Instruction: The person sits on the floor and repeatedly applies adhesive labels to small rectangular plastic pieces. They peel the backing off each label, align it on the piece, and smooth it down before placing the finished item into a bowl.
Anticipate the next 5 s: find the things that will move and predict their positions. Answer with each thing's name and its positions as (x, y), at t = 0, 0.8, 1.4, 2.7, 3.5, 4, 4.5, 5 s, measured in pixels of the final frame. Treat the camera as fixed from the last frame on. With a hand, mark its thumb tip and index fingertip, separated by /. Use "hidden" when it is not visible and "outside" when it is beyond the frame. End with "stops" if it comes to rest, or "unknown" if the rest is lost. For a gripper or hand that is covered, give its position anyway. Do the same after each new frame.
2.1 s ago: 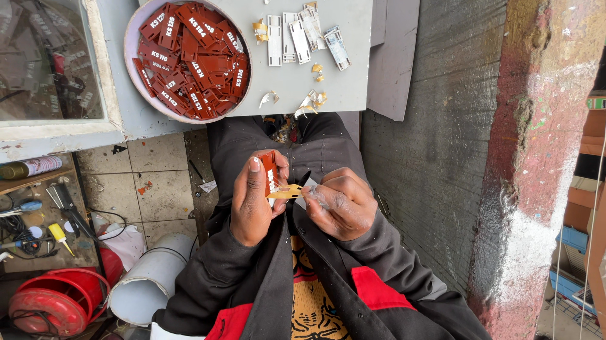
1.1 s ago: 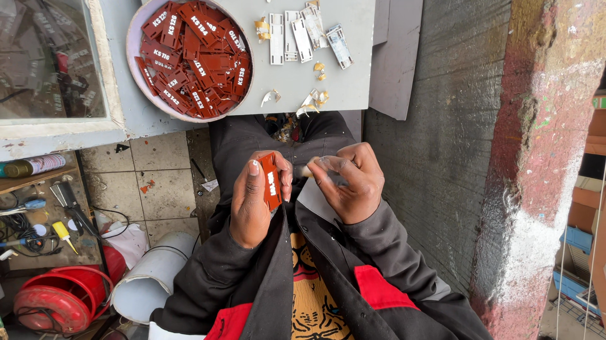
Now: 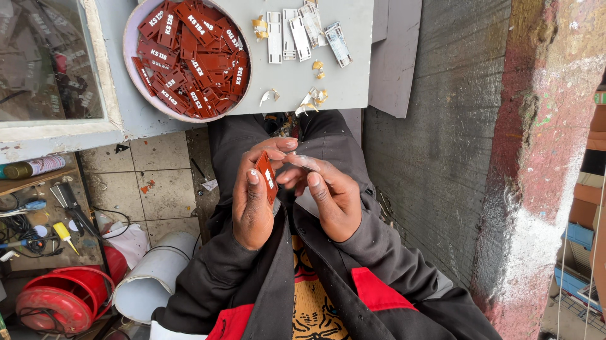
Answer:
small metal blade: (305, 162) (315, 198) (321, 192) hidden hidden (308, 197) (312, 201) (320, 203)
left hand: (245, 173)/(276, 159) (270, 186)/(293, 162) (247, 184)/(280, 166) (260, 197)/(289, 173) (244, 183)/(284, 174) (240, 186)/(278, 171) (252, 187)/(290, 173) (257, 191)/(293, 175)
right hand: (312, 175)/(290, 157) (279, 189)/(286, 186) (295, 180)/(299, 182) (282, 196)/(289, 191) (286, 190)/(288, 191) (280, 194)/(286, 188) (287, 195)/(287, 192) (291, 191)/(295, 189)

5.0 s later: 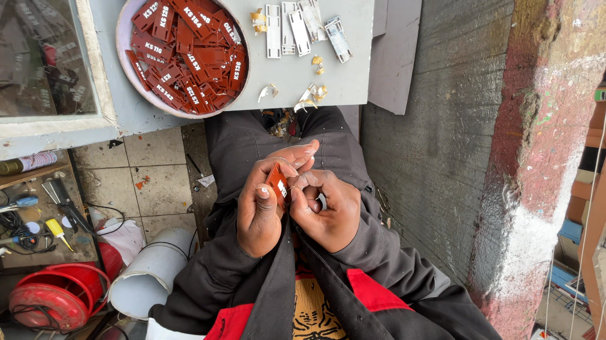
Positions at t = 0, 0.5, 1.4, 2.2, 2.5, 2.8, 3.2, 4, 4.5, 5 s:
small metal blade: (322, 201) (322, 200) (322, 197) (323, 200) (319, 197) (322, 197) (321, 198) (320, 196) (307, 200) hidden
left hand: (259, 190)/(295, 173) (268, 193)/(300, 174) (282, 204)/(306, 175) (282, 208)/(303, 174) (284, 206)/(303, 173) (249, 190)/(289, 166) (252, 190)/(291, 168) (259, 192)/(297, 176) (255, 195)/(290, 173) (241, 189)/(282, 171)
right hand: (293, 189)/(296, 187) (284, 190)/(288, 188) (289, 192)/(297, 188) (289, 193)/(297, 189) (288, 191)/(295, 190) (291, 190)/(296, 189) (281, 193)/(293, 175) (282, 186)/(287, 177) (286, 191)/(288, 184) (296, 188)/(306, 197)

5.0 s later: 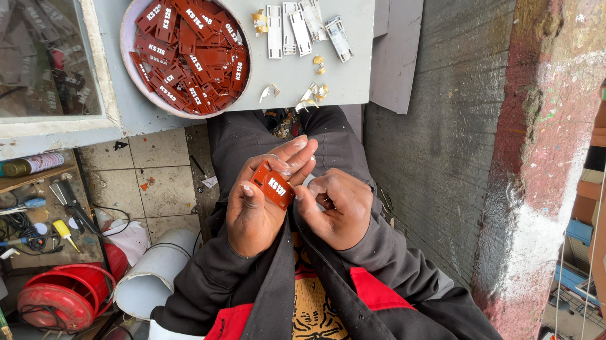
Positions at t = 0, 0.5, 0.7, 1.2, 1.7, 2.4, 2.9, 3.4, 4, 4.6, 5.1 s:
red plastic tag marked KS 137: (274, 185) (275, 186) (273, 186) (277, 173) (297, 170) hidden hidden hidden hidden hidden hidden
red plastic tag marked KS 176: (312, 21) (312, 21) (312, 21) (312, 21) (312, 21) (312, 21) (303, 43) (312, 133) (312, 168) (304, 191) (303, 194)
left hand: (243, 188)/(283, 170) (248, 191)/(284, 173) (247, 192)/(281, 172) (254, 158)/(267, 169) (155, 130)/(223, 72) (213, 146)/(222, 137) (241, 143)/(248, 134) (303, 130)/(310, 117) (324, 167)/(314, 156) (326, 186)/(312, 176) (325, 187)/(313, 177)
right hand: (298, 188)/(307, 196) (291, 191)/(298, 187) (289, 205)/(285, 201) (297, 184)/(299, 182) (304, 163)/(295, 169) (301, 58)/(316, 51) (298, 66)/(309, 62) (335, 144)/(340, 133) (358, 179)/(348, 173) (354, 191)/(357, 178) (351, 194)/(353, 183)

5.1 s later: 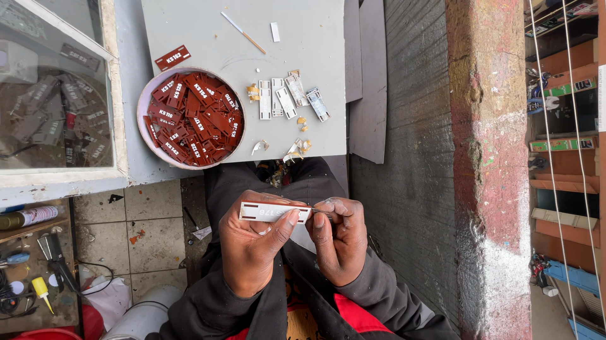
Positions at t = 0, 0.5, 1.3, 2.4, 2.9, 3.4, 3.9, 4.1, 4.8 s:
red plastic tag marked KS 176: (275, 213) (274, 209) (281, 215) (288, 223) (295, 227) (296, 219) (289, 213) (287, 208) (278, 208)
small metal blade: hidden hidden (317, 215) (328, 223) (336, 217) (329, 214) (334, 212) (336, 210) (320, 210)
left hand: (297, 214)/(287, 206) (294, 216)/(289, 209) (297, 222)/(289, 216) (296, 228)/(300, 213) (307, 228)/(304, 209) (301, 221)/(300, 204) (308, 220)/(302, 201) (307, 219)/(301, 198) (302, 220)/(297, 201)
right hand: (319, 221)/(322, 212) (316, 220)/(317, 214) (311, 221)/(320, 217) (310, 215)/(317, 215) (321, 220)/(321, 223) (311, 218)/(311, 222) (315, 214)/(317, 221) (317, 215)/(319, 222) (295, 216)/(301, 209)

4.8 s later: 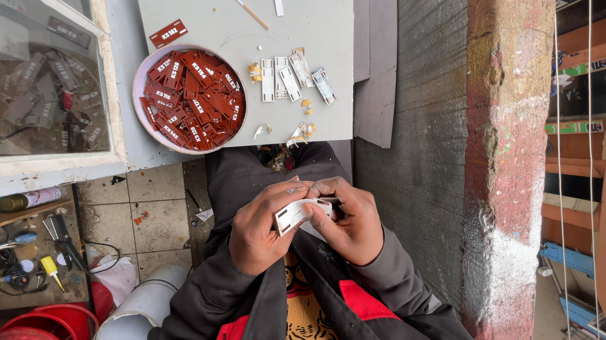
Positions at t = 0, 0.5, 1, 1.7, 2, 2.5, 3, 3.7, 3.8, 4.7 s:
red plastic tag marked KS 176: (295, 213) (296, 207) (277, 202) (288, 207) (301, 210) (311, 222) (301, 226) (288, 212) (290, 216) (292, 220)
white and yellow backing strip: (302, 212) (298, 222) (307, 239) (352, 227) (357, 196) hidden hidden hidden hidden hidden
small metal blade: (330, 200) (340, 225) hidden hidden hidden hidden (368, 209) (345, 219) (340, 218) (336, 220)
left hand: (311, 210)/(307, 191) (309, 211)/(304, 189) (289, 206)/(286, 187) (306, 211)/(298, 190) (317, 214)/(313, 191) (322, 223)/(325, 209) (311, 240)/(316, 217) (290, 225)/(313, 215) (290, 230)/(315, 217) (291, 236)/(320, 220)
right hand: (304, 207)/(310, 199) (313, 226)/(317, 229) (303, 259)/(306, 232) (326, 217)/(342, 228) (341, 198)/(373, 163) (319, 230)/(321, 225) (332, 217)/(344, 211) (320, 215)/(317, 202) (315, 213)/(309, 196) (304, 214)/(303, 212)

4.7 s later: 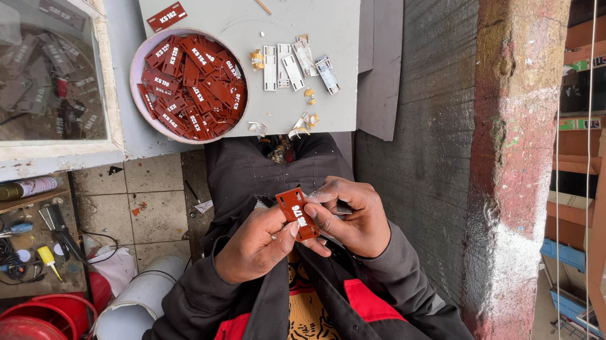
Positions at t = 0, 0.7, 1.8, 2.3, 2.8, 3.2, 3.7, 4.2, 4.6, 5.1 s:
red plastic tag marked KS 176: (297, 213) (299, 214) (299, 207) (296, 201) (300, 195) (301, 192) (301, 187) (303, 197) (300, 200) (299, 201)
small metal blade: (343, 213) (344, 211) (345, 205) (344, 200) (348, 197) (345, 195) (345, 199) (344, 202) stops
left hand: (297, 230)/(326, 213) (300, 227)/(327, 204) (301, 219)/(325, 205) (293, 219)/(322, 196) (291, 209)/(302, 227) (292, 211)/(302, 222) (294, 212)/(305, 194) (294, 212)/(313, 216) (293, 212)/(307, 219) (292, 213)/(301, 229)
right hand: (309, 207)/(308, 205) (311, 207)/(312, 206) (312, 204)/(311, 204) (311, 198)/(315, 200) (314, 193)/(322, 192) (311, 188)/(317, 187) (301, 199)/(303, 201) (318, 190)/(315, 174) (315, 195)/(314, 181) (312, 194)/(315, 184)

